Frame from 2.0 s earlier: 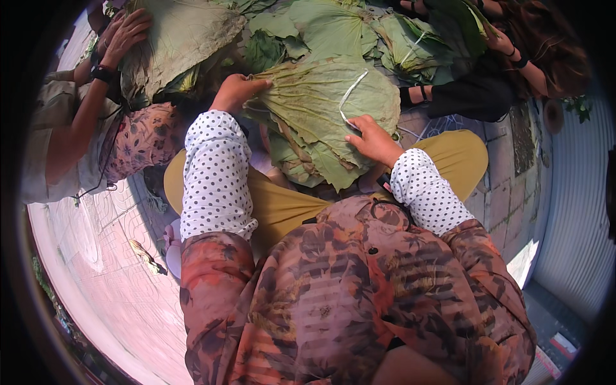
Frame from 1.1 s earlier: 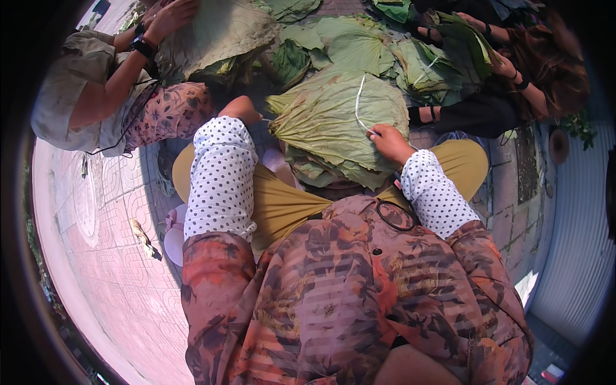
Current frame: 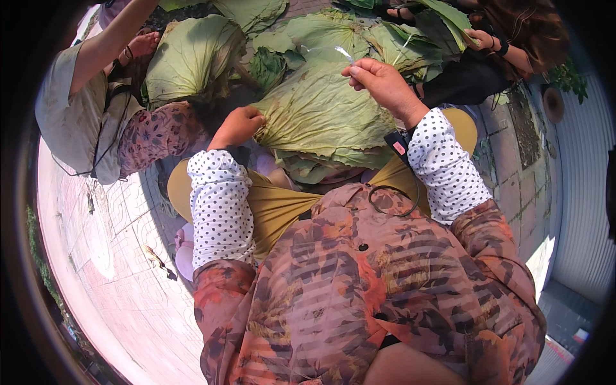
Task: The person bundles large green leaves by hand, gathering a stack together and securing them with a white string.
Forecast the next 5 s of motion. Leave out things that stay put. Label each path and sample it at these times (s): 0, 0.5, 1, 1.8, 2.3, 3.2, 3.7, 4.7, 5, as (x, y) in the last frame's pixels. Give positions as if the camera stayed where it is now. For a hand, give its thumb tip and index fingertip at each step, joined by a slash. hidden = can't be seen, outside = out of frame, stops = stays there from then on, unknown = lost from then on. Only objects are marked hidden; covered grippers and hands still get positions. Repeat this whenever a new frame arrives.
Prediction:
white string: (349, 60) (374, 45) (369, 57) (352, 64) (327, 63) (341, 88) (348, 92) (347, 99) (345, 93)
left hand: (263, 120)/(260, 121) (256, 99)/(261, 102) (259, 105)/(260, 107) (246, 107)/(245, 118) (260, 94)/(264, 99) (232, 108)/(237, 106) (244, 108)/(245, 113) (253, 119)/(253, 124) (254, 112)/(253, 113)
right hand: (352, 68)/(345, 74) (375, 52)/(362, 56) (368, 67)/(359, 70) (354, 76)/(346, 77) (330, 76)/(322, 78) (342, 97)/(338, 101) (350, 101)/(346, 105) (348, 106)/(345, 110) (346, 101)/(341, 105)

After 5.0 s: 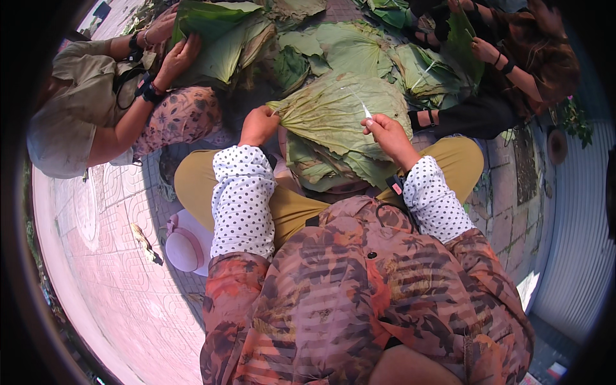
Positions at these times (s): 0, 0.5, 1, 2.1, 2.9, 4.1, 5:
white string: (368, 115) (368, 79) (416, 71) (371, 90) (425, 44) (422, 78) (393, 65)
left hand: (276, 116)/(274, 117) (290, 102)/(290, 102) (276, 89)/(278, 91) (344, 103)/(341, 101) (329, 85)/(330, 84) (295, 45)/(306, 43) (323, 89)/(328, 93)
right hand: (369, 122)/(363, 125) (371, 91)/(360, 92) (416, 81)/(405, 80) (397, 74)/(380, 73) (426, 59)/(407, 54) (459, 37)/(439, 28) (399, 76)/(390, 75)

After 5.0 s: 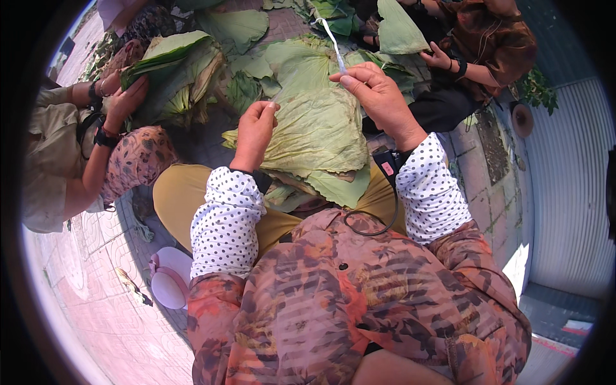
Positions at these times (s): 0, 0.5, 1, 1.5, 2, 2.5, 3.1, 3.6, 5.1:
white string: (342, 67) (263, 104) (283, 119) (268, 129) (289, 127) (285, 131) (289, 138) (287, 143) (290, 134)
left hand: (273, 105)/(278, 108) (284, 118)/(288, 121) (287, 123)/(293, 129) (286, 124)/(292, 120) (288, 130)/(287, 124) (283, 134)/(280, 131) (276, 142)/(271, 141) (269, 143)/(264, 144) (291, 139)/(291, 138)
right hand: (347, 78)/(339, 79) (277, 114)/(276, 112) (291, 121)/(284, 113) (308, 139)/(309, 135) (299, 123)/(297, 132) (298, 124)/(300, 126) (310, 120)/(303, 124) (317, 126)/(312, 130) (302, 140)/(293, 130)

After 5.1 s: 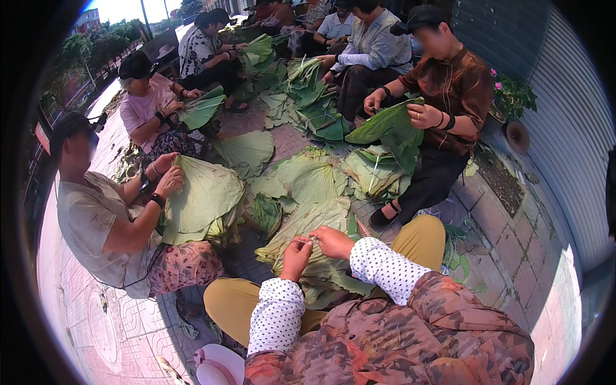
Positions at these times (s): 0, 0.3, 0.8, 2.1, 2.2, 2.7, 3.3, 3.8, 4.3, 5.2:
white string: (308, 239) (311, 242) (320, 244) (306, 242) (305, 242) (307, 244) (311, 239) (312, 235) (322, 246) (327, 245)
left hand: (310, 242)/(309, 241) (309, 241)/(307, 240) (311, 247)/(308, 244) (305, 244)/(301, 239) (304, 243)/(301, 239) (306, 243)/(301, 240) (308, 241)/(302, 240) (300, 244)/(295, 243) (301, 248)/(292, 239) (292, 245)/(280, 239)
right hand: (318, 241)/(310, 235) (318, 243)/(319, 242) (322, 265)/(327, 262) (310, 243)/(312, 242) (309, 245)/(311, 243) (309, 245)/(307, 242) (315, 236)/(314, 233) (329, 229)/(326, 227) (348, 247)/(342, 239) (394, 179)/(396, 162)

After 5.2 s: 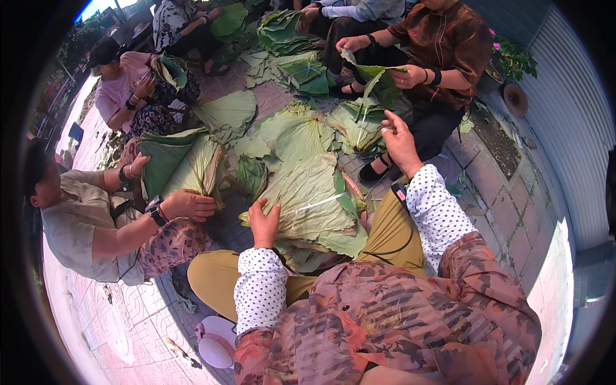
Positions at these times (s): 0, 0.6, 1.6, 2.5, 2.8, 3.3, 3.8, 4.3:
stack of wrinkled green leaves: (308, 202) (300, 205) (305, 208) (305, 201) (305, 199) (292, 162) (313, 139) (356, 95)
white string: (313, 204) (301, 209) (305, 204) (304, 201) (303, 194) (273, 162) (292, 143) (351, 99)
left hand: (276, 206)/(263, 200) (256, 215)/(257, 218) (244, 204)/(263, 207) (277, 212)/(273, 206) (276, 207)/(273, 201) (252, 187)/(256, 180) (290, 203)/(279, 192) (296, 204)/(288, 196)
right hand: (383, 132)/(385, 114) (341, 215)/(332, 205) (342, 215)/(334, 206) (341, 215)/(334, 208) (341, 208)/(335, 199) (295, 214)/(286, 213) (304, 154)/(297, 154) (374, 108)/(376, 111)

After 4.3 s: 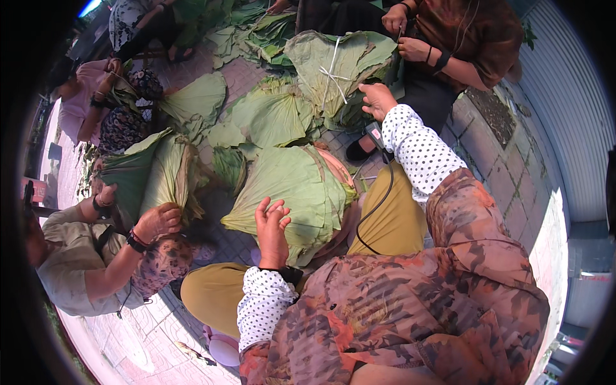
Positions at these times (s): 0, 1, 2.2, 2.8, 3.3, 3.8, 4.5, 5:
stack of wrinkled green leaves: (337, 72) (339, 111) stops
white string: (330, 75) hidden hidden hidden hidden hidden hidden (337, 99)
left hand: (279, 209)/(270, 199) (250, 221)/(239, 223) (252, 222)/(241, 225) (260, 220)/(256, 220) (274, 219)/(271, 218) (279, 220)/(277, 217) (283, 222)/(281, 218) (283, 219)/(282, 215)
right hand: (359, 84)/(361, 87) (327, 215)/(316, 202) (329, 209)/(321, 198) (326, 216)/(318, 204) (328, 218)/(319, 205) (328, 221)/(319, 206) unknown

